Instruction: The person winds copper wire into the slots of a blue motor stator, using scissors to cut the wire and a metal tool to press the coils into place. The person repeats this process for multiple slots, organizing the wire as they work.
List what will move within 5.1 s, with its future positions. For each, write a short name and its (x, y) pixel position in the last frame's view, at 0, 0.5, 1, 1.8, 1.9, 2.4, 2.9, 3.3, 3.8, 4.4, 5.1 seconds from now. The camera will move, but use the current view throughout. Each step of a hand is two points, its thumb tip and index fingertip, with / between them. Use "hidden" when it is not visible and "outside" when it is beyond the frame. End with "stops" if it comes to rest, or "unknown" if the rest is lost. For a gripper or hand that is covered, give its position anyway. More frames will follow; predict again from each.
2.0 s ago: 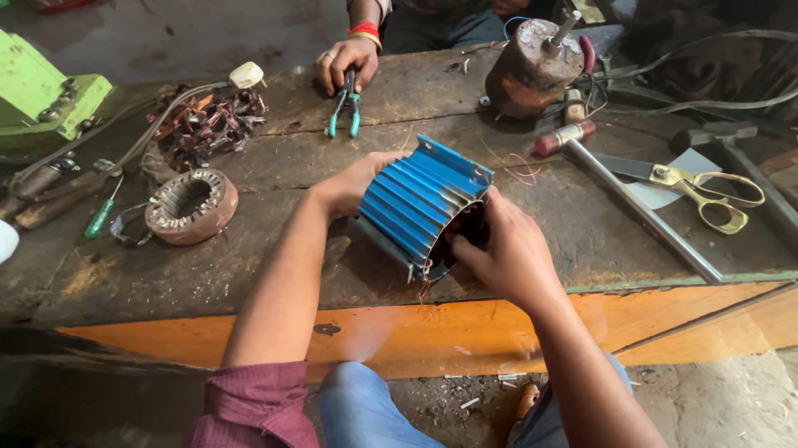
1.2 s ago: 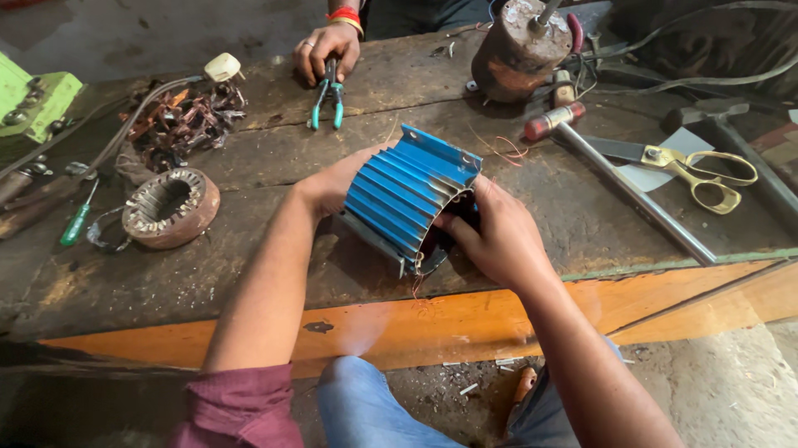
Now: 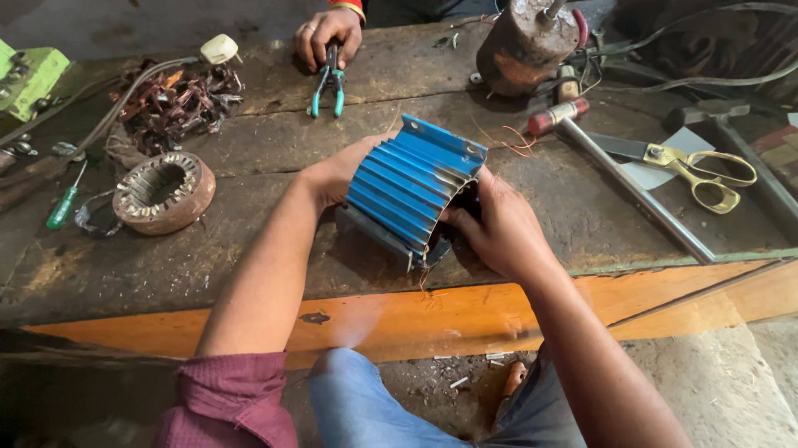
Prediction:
left hand: (410, 173)/(425, 149) (410, 167)/(425, 150) (404, 184)/(421, 152) (397, 184)/(412, 172) (395, 189)/(411, 173) (398, 172)/(409, 173) (400, 181)/(412, 173) (399, 180)/(413, 167) (400, 171)/(413, 165) (397, 189)/(417, 153) (396, 188)/(412, 169)
right hand: (444, 212)/(455, 178) (448, 211)/(455, 168) (445, 223)/(449, 167) (435, 219)/(451, 174) (433, 220)/(450, 173) (434, 217)/(454, 179) (439, 214)/(456, 177) (448, 210)/(456, 175) (442, 208)/(455, 174) (433, 230)/(459, 177) (434, 220)/(459, 175)

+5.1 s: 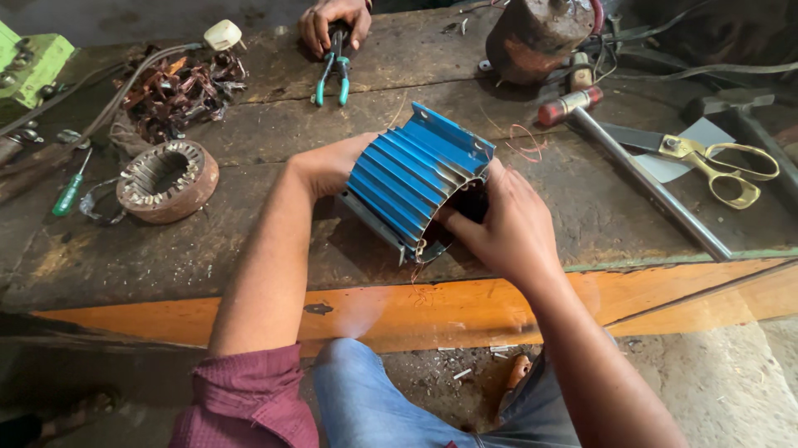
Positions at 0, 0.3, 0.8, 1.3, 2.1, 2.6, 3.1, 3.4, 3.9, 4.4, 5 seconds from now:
copper wire coil: hidden hidden hidden hidden (208, 236) (190, 228) (172, 221) (275, 280) (583, 360) (603, 207) (591, 225)
left hand: (402, 178)/(419, 159) (402, 179)/(419, 159) (403, 178)/(420, 158) (403, 183)/(421, 155) (405, 183)/(424, 148) (242, 218)/(226, 193) (163, 248)/(165, 247) (244, 329)/(239, 306) (541, 376)/(550, 369) (576, 355)/(569, 334) (566, 282)/(582, 248)
right hand: (440, 212)/(468, 166) (442, 208)/(468, 166) (440, 214)/(471, 171) (452, 215)/(467, 166) (450, 216)/(468, 175) (452, 215)/(481, 171) (512, 269)/(540, 226) (500, 373)/(498, 323) (617, 412)/(607, 357) (616, 260)/(599, 220) (597, 259)/(592, 233)

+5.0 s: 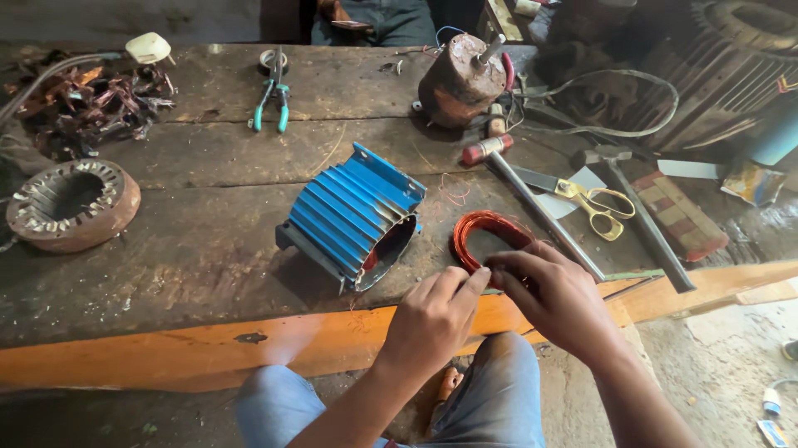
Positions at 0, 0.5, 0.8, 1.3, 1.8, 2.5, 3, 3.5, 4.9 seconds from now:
copper wire coil: hidden (501, 215) (565, 207) (618, 262) (611, 248) (516, 381) (501, 375) (490, 390) (468, 374)
left hand: (473, 298)/(486, 269) (491, 300)/(515, 265) (488, 296)/(513, 265) (532, 302)/(524, 264) (535, 315)/(562, 302) (483, 344)/(505, 330) (465, 340)/(481, 325) (475, 361)/(477, 383) (455, 389)/(464, 390)
right hand: (498, 278)/(494, 255) (530, 234)/(525, 222) (605, 210)/(597, 205) (679, 283)/(664, 276) (648, 282)/(640, 271) (552, 369)/(526, 345) (639, 377)/(739, 360) (522, 386)/(507, 368) (460, 445)/(469, 338)

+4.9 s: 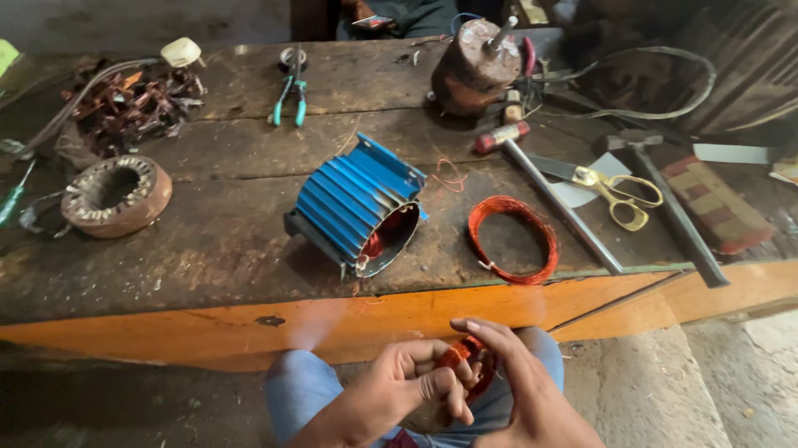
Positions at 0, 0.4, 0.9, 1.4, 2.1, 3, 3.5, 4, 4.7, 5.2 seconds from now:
blue finned motor stator: (358, 207) (358, 207) (358, 207) (358, 207) (362, 226) (371, 226) stops
copper wire coil: (468, 367) (461, 372) (448, 379) (455, 359) (491, 326) (408, 234) (409, 237) (414, 233) (420, 224) (422, 232)
left hand: (453, 381)/(464, 384) (449, 398)/(474, 367) (439, 395)/(469, 361) (449, 373)/(482, 337) (376, 179)/(377, 172) (354, 215)/(358, 173) (332, 228)/(350, 206) (349, 227)/(368, 168) (363, 208)/(380, 191) (353, 225)/(368, 197)
right hand: (459, 438)/(469, 331) (449, 414)/(470, 332) (452, 405)/(458, 362) (448, 377)/(458, 356) (477, 342)/(495, 332) (396, 257)/(406, 246) (398, 267)/(405, 258) (405, 272)/(405, 263) (406, 263)/(410, 257) (409, 272)/(403, 249)

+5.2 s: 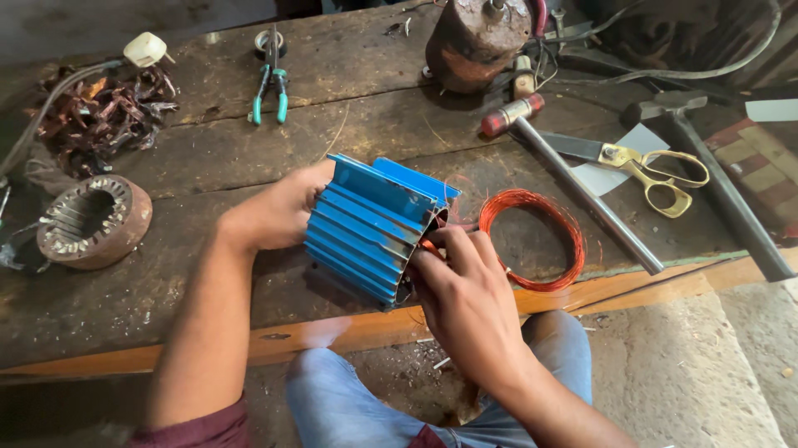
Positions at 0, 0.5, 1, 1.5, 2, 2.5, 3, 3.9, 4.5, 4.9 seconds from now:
blue finned motor stator: (377, 229) (376, 235) (380, 233) (359, 232) (352, 239) (352, 238) (348, 235) (348, 226) stops
copper wire coil: (429, 240) (425, 239) (430, 245) (392, 252) (394, 250) (385, 265) (383, 257) (372, 255) stops
brass-handled scissors: (627, 162) (627, 162) (627, 162) (627, 162) (627, 162) (627, 162) (627, 162) (627, 162) (673, 185) (591, 344)
white insulation paper strip: (618, 159) (618, 159) (618, 159) (618, 159) (618, 159) (618, 159) (618, 159) (618, 159) (646, 148) (669, 167)
left hand: (353, 228)/(368, 193) (361, 223)/(375, 198) (352, 228)/(362, 206) (334, 213)/(349, 197) (328, 232)/(351, 210) (338, 223)/(354, 184) (325, 233)/(348, 202) (180, 171)/(163, 172) (595, 158)/(599, 163) (594, 180)/(592, 166)
right hand: (418, 282)/(409, 257) (411, 274)/(412, 255) (429, 282)/(418, 261) (391, 313)/(376, 265) (380, 297)/(376, 268) (401, 320)/(376, 279) (392, 307)/(368, 276) (655, 288)/(654, 264) (695, 220)/(704, 220) (576, 415)/(572, 395)

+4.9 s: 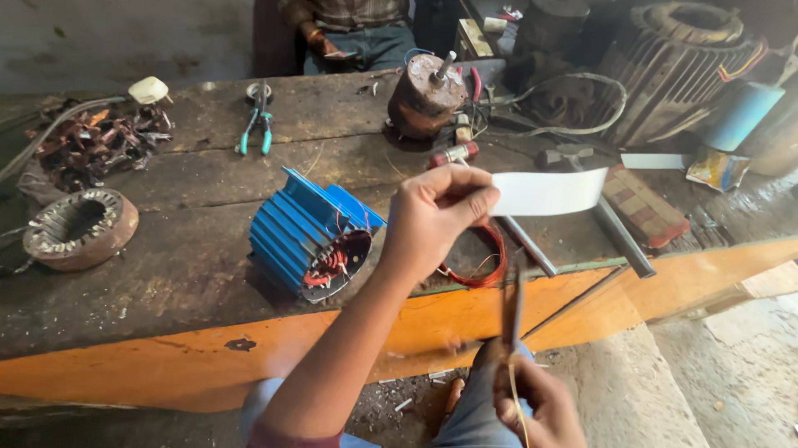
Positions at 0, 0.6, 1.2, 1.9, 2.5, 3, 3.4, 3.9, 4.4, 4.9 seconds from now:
brass-handled scissors: (511, 342) (523, 322) (534, 321) (572, 224) (544, 231) stops
white insulation paper strip: (547, 193) (582, 249) (597, 247) (515, 212) stops
small white paper piece: hidden hidden (541, 235) (493, 213) (410, 363) (346, 368) hidden hidden hidden hidden
left hand: (493, 196)/(492, 188) (519, 245)/(518, 232) (537, 229)/(530, 223) (504, 206)/(506, 195) (395, 363)/(393, 346) (339, 353)/(331, 352) (270, 244)/(286, 217) (290, 239)/(303, 228) (290, 234)/(300, 232) (283, 230)/(297, 219)
right hand: (499, 402)/(500, 392) (508, 385)/(502, 377) (529, 372)/(518, 383) (587, 250)/(601, 253) (422, 378)/(422, 345) (360, 375)/(363, 354) (320, 295)/(318, 284) (324, 284)/(324, 270) (334, 295)/(320, 272) (337, 302)/(312, 270)

